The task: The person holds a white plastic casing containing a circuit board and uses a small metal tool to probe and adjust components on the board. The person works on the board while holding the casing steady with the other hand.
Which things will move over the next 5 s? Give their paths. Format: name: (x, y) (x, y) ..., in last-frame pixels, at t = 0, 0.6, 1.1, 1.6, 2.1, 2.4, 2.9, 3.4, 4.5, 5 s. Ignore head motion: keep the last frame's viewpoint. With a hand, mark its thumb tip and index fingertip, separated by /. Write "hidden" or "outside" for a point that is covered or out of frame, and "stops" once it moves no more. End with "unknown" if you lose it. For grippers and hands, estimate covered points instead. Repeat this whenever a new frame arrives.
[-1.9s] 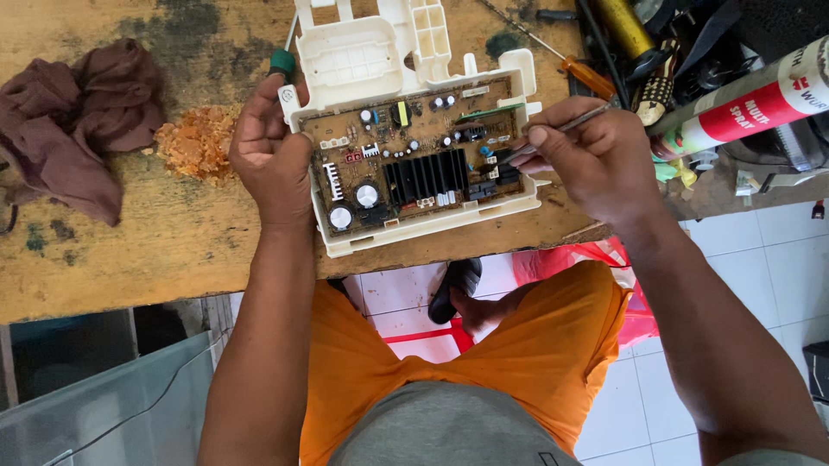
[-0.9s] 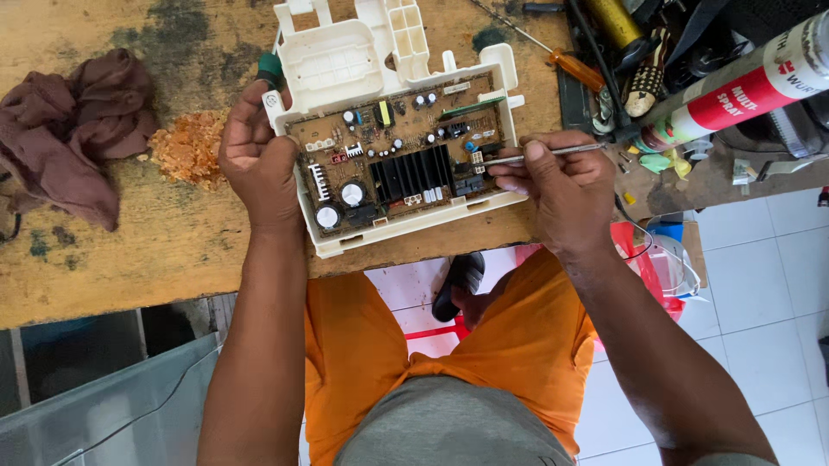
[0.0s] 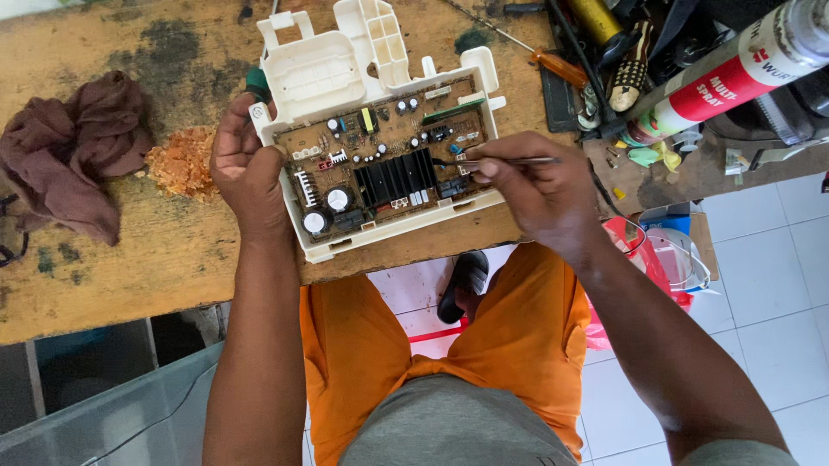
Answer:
small metal brush tool: (499, 162) (492, 139) (447, 167) (439, 159) (529, 133) (515, 137) (487, 144) (442, 126) (441, 142) (456, 136)
right hand: (485, 161)/(480, 154) (500, 145)/(496, 139) (459, 157)/(454, 154) (456, 157)/(457, 161) (526, 142)/(523, 122) (511, 129)/(508, 124) (460, 151)/(472, 151) (437, 137)/(456, 144) (443, 152)/(437, 142) (455, 145)/(450, 135)

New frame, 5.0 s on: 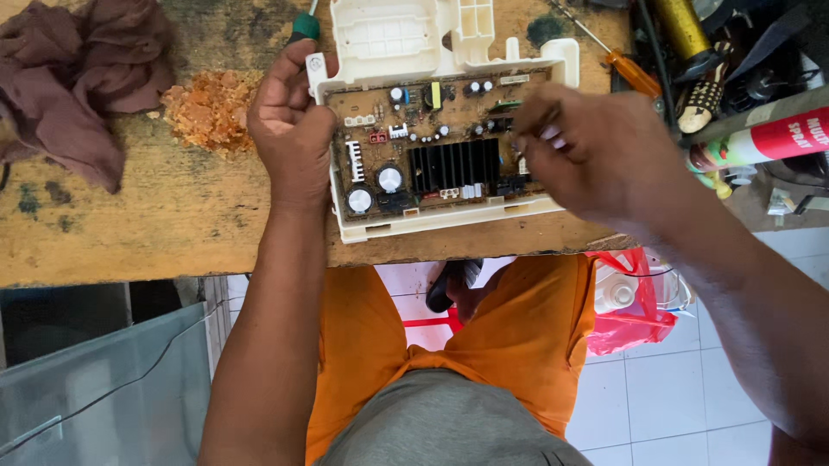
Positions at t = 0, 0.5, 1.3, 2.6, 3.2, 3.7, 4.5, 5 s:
small metal brush tool: (528, 132) (593, 155) (547, 150) (561, 154) (602, 149) (538, 154) (585, 97) (580, 97)
right hand: (527, 142)/(521, 131) (559, 156)/(559, 159) (530, 150)/(531, 144) (537, 147)/(533, 149) (580, 139)/(579, 137) (534, 166)/(530, 175) (558, 111)/(553, 107) (542, 105)/(539, 123)

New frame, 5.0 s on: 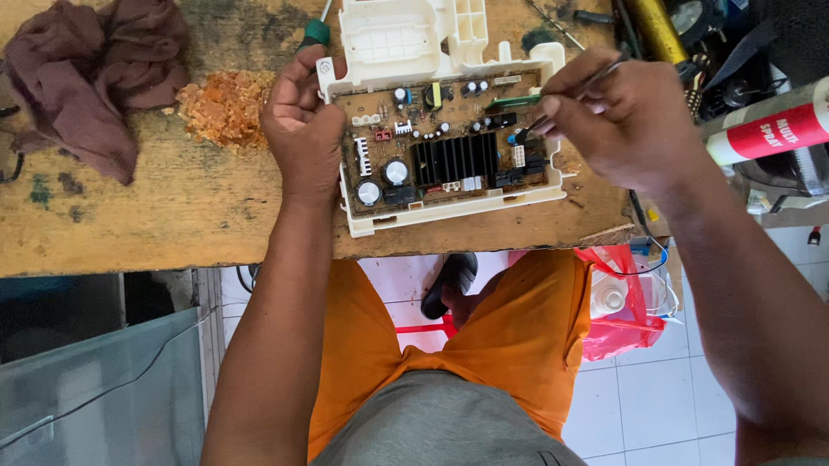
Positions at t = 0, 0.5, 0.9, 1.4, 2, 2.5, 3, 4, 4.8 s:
small metal brush tool: (573, 96) (506, 114) (535, 136) (583, 143) (604, 125) (555, 123) (526, 130) (555, 141) (546, 148)
right hand: (538, 103)/(536, 120) (515, 119)/(507, 108) (523, 129)/(519, 135) (556, 134)/(550, 127) (576, 122)/(568, 110) (529, 126)/(531, 119) (522, 127)/(520, 134) (532, 136)/(528, 132) (546, 149)/(536, 156)

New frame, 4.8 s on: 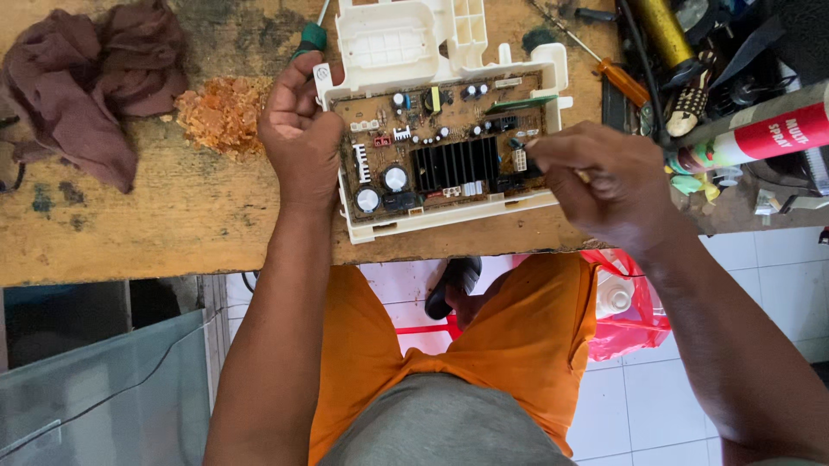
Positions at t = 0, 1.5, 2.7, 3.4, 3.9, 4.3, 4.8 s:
small metal brush tool: (547, 153) (583, 133) (653, 163) (579, 132) (590, 127) (601, 146) (589, 140)
right hand: (547, 154)/(536, 161) (563, 128)/(558, 122) (626, 164)/(611, 150) (559, 125)/(549, 131) (577, 111)/(583, 115) (570, 153)/(565, 149) (573, 128)/(579, 133)

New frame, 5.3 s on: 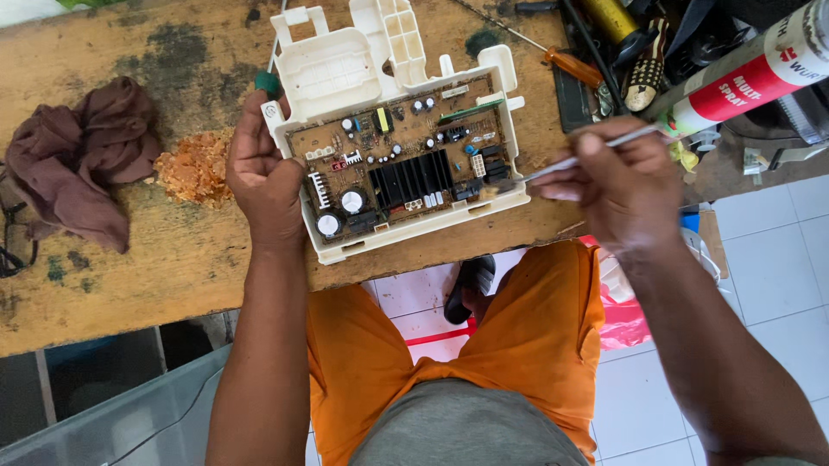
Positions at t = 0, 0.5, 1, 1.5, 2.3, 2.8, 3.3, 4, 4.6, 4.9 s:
small metal brush tool: (576, 159) (592, 166) (506, 151) (457, 117) (525, 139) (486, 149) (527, 155) (545, 146) (540, 147) (532, 147)
right hand: (580, 142)/(577, 139) (572, 167)/(570, 160) (485, 150)/(483, 146) (451, 124)/(445, 114) (495, 135)/(491, 133) (466, 148)/(461, 147) (506, 145)/(497, 137) (525, 138)/(524, 132) (520, 139)/(513, 131) (518, 135)/(517, 127)

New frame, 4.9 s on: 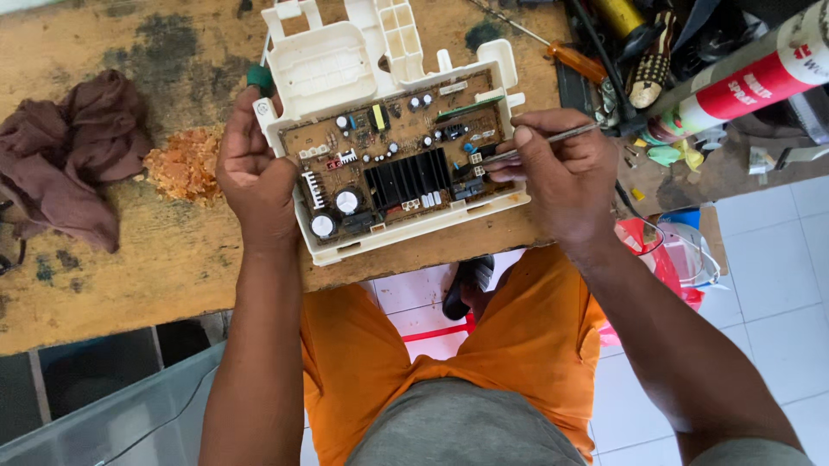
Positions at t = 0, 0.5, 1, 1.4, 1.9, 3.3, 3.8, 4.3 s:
small metal brush tool: (534, 145) (508, 123) (513, 123) (542, 150) (538, 113) (494, 135) (485, 60) (512, 80)
right hand: (520, 133)/(519, 124) (489, 117)/(488, 119) (487, 128)/(484, 137) (512, 152)/(509, 155) (521, 102)/(522, 100) (495, 124)/(475, 124) (466, 51)/(469, 64) (489, 71)/(480, 90)

